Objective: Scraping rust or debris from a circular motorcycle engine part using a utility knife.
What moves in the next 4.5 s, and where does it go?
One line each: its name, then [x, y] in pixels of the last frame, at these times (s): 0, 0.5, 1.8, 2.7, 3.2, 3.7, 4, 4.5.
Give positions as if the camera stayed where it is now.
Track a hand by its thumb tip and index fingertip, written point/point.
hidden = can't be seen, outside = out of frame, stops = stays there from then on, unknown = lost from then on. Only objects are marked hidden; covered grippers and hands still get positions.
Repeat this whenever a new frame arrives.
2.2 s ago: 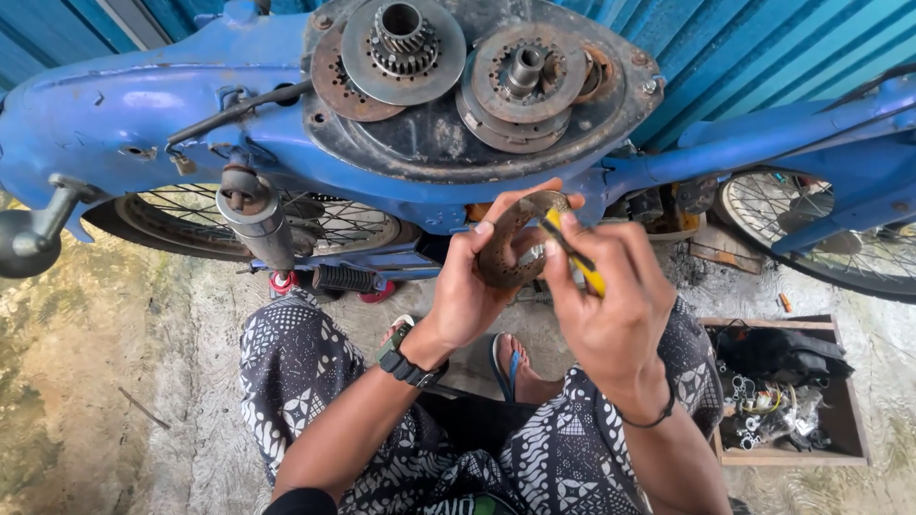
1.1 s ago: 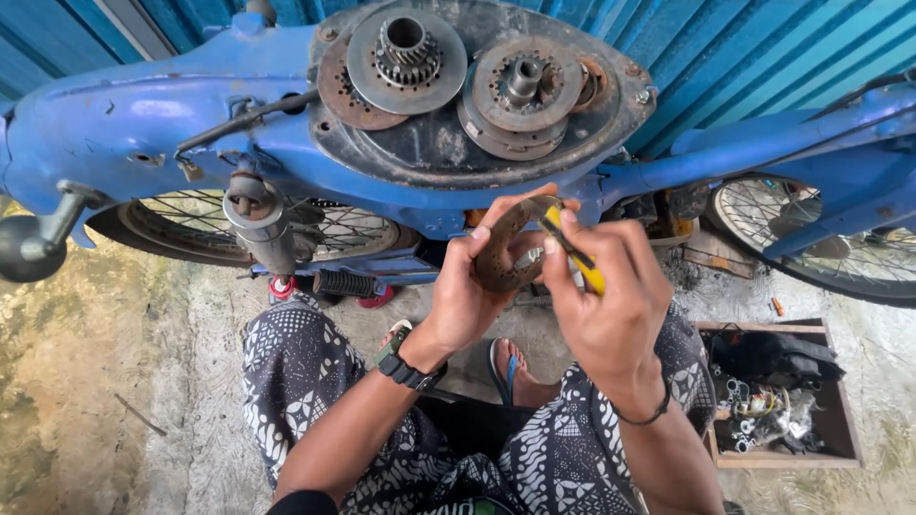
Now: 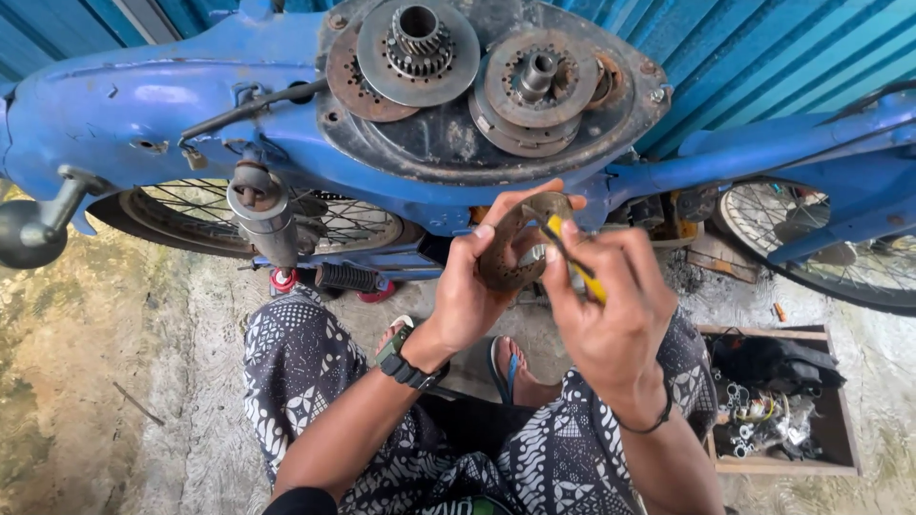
rusty clutch plate ring: [524, 240] [525, 240] [494, 218] [505, 230] stops
yellow utility knife: [572, 256] [581, 254] [513, 256] [512, 266] [513, 266] [513, 266] [502, 277] [516, 264]
left hand: [490, 233]/[554, 188] [492, 231]/[555, 185] [450, 205]/[523, 161] [461, 203]/[530, 179] [462, 207]/[528, 183] stops
right hand: [555, 254]/[560, 243] [565, 253]/[567, 241] [526, 285]/[518, 242] [516, 295]/[516, 266] [513, 297]/[518, 272] [509, 294]/[516, 272] [507, 294]/[513, 276] [516, 289]/[523, 272]

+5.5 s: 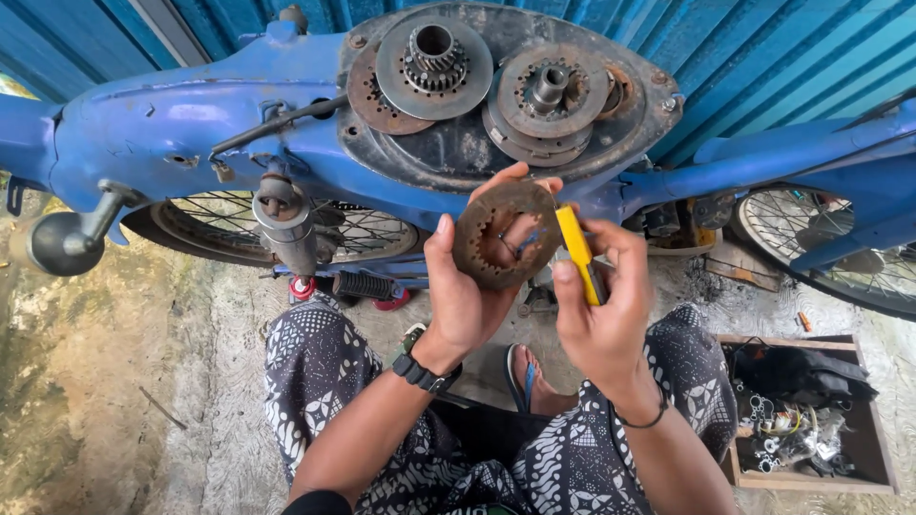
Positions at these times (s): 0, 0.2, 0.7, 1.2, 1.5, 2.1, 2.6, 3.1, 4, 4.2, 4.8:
rusty clutch plate ring: [508, 233] [509, 235] [534, 235] [516, 226] [515, 230] [521, 238] [522, 239] [521, 241] [522, 242] [521, 241] [464, 217]
yellow utility knife: [578, 252] [576, 245] [605, 236] [613, 231] [580, 245] [575, 256] [573, 254] [560, 264] [576, 250] [553, 265] [748, 300]
left hand: [450, 218]/[525, 176] [448, 221]/[522, 166] [471, 227]/[543, 193] [457, 203]/[542, 167] [471, 209]/[538, 168] [482, 215]/[547, 186] [482, 219]/[548, 189] [480, 220]/[547, 189] [485, 220]/[547, 190] [482, 219]/[546, 189] [413, 196]/[484, 158]
right hand: [561, 268]/[587, 229] [549, 257]/[582, 223] [577, 237]/[602, 216] [605, 241]/[605, 216] [570, 255]/[586, 221] [560, 262]/[573, 243] [558, 263]/[573, 244] [553, 266]/[570, 250] [560, 259]/[575, 245] [549, 268]/[565, 251] [732, 312]/[738, 303]

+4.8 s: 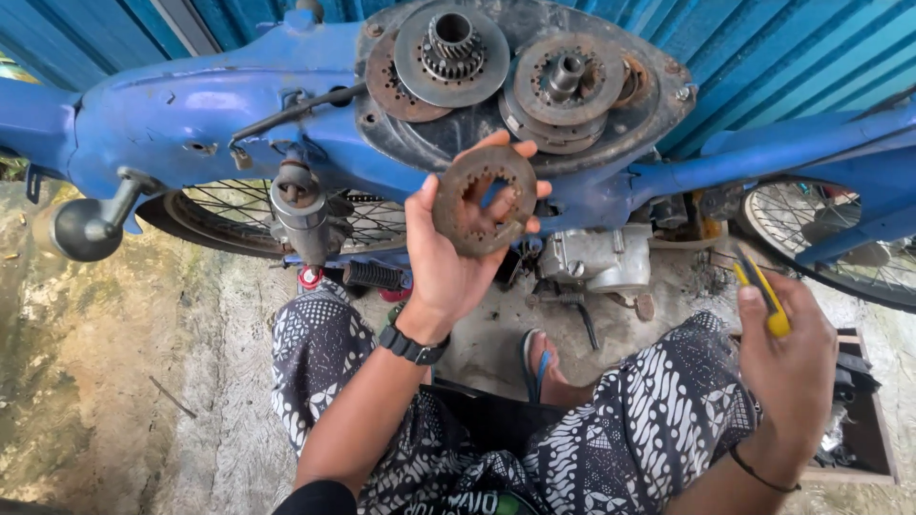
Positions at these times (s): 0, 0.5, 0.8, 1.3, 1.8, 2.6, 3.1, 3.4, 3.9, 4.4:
rusty clutch plate ring: [485, 200] [488, 200] [481, 197] [508, 197] [488, 212] [480, 199] [471, 222] [479, 225] [481, 233] [497, 222]
yellow utility knife: [759, 288] [774, 382] [711, 361] [750, 285] [724, 323] [729, 314] [728, 345] [720, 330] [832, 270] [722, 226]
left hand: [436, 178]/[505, 142] [436, 172]/[507, 133] [429, 171]/[499, 132] [458, 171]/[527, 140] [429, 187]/[509, 149] [426, 168]/[500, 152] [421, 190]/[492, 169] [432, 193]/[503, 172] [428, 209]/[506, 176] [447, 202]/[523, 161]
right hand: [743, 299]/[748, 291] [735, 375]/[783, 392] [689, 365]/[704, 374] [738, 303]/[744, 302] [707, 308]/[712, 356] [718, 304]/[727, 329] [717, 311]/[721, 344] [723, 306]/[729, 329] [814, 271]/[823, 286] [705, 225]/[709, 194]

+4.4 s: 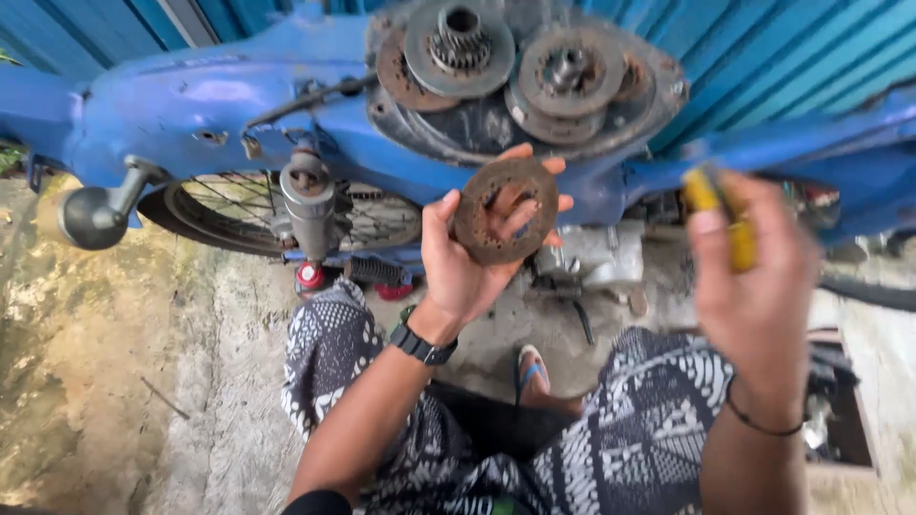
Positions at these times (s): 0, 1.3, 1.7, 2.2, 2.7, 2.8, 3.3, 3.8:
rusty clutch plate ring: [505, 210] [511, 208] [529, 197] [541, 220] [536, 222] [534, 221] [540, 225] [541, 232]
yellow utility knife: [717, 213] [611, 223] [608, 219] [583, 240] [573, 242] [578, 236] [577, 245] [587, 245]
left hand: [459, 190]/[530, 153] [462, 180]/[532, 152] [485, 170]/[559, 144] [507, 196]/[570, 178] [499, 196]/[564, 174] [498, 198]/[562, 177] [503, 201]/[563, 188] [505, 208]/[563, 197]
right hand: [702, 212]/[705, 184] [599, 232]/[611, 191] [600, 231]/[610, 188] [580, 247]/[590, 216] [572, 245]/[576, 219] [574, 243]/[585, 219] [575, 252]/[581, 223] [580, 254]/[587, 225]

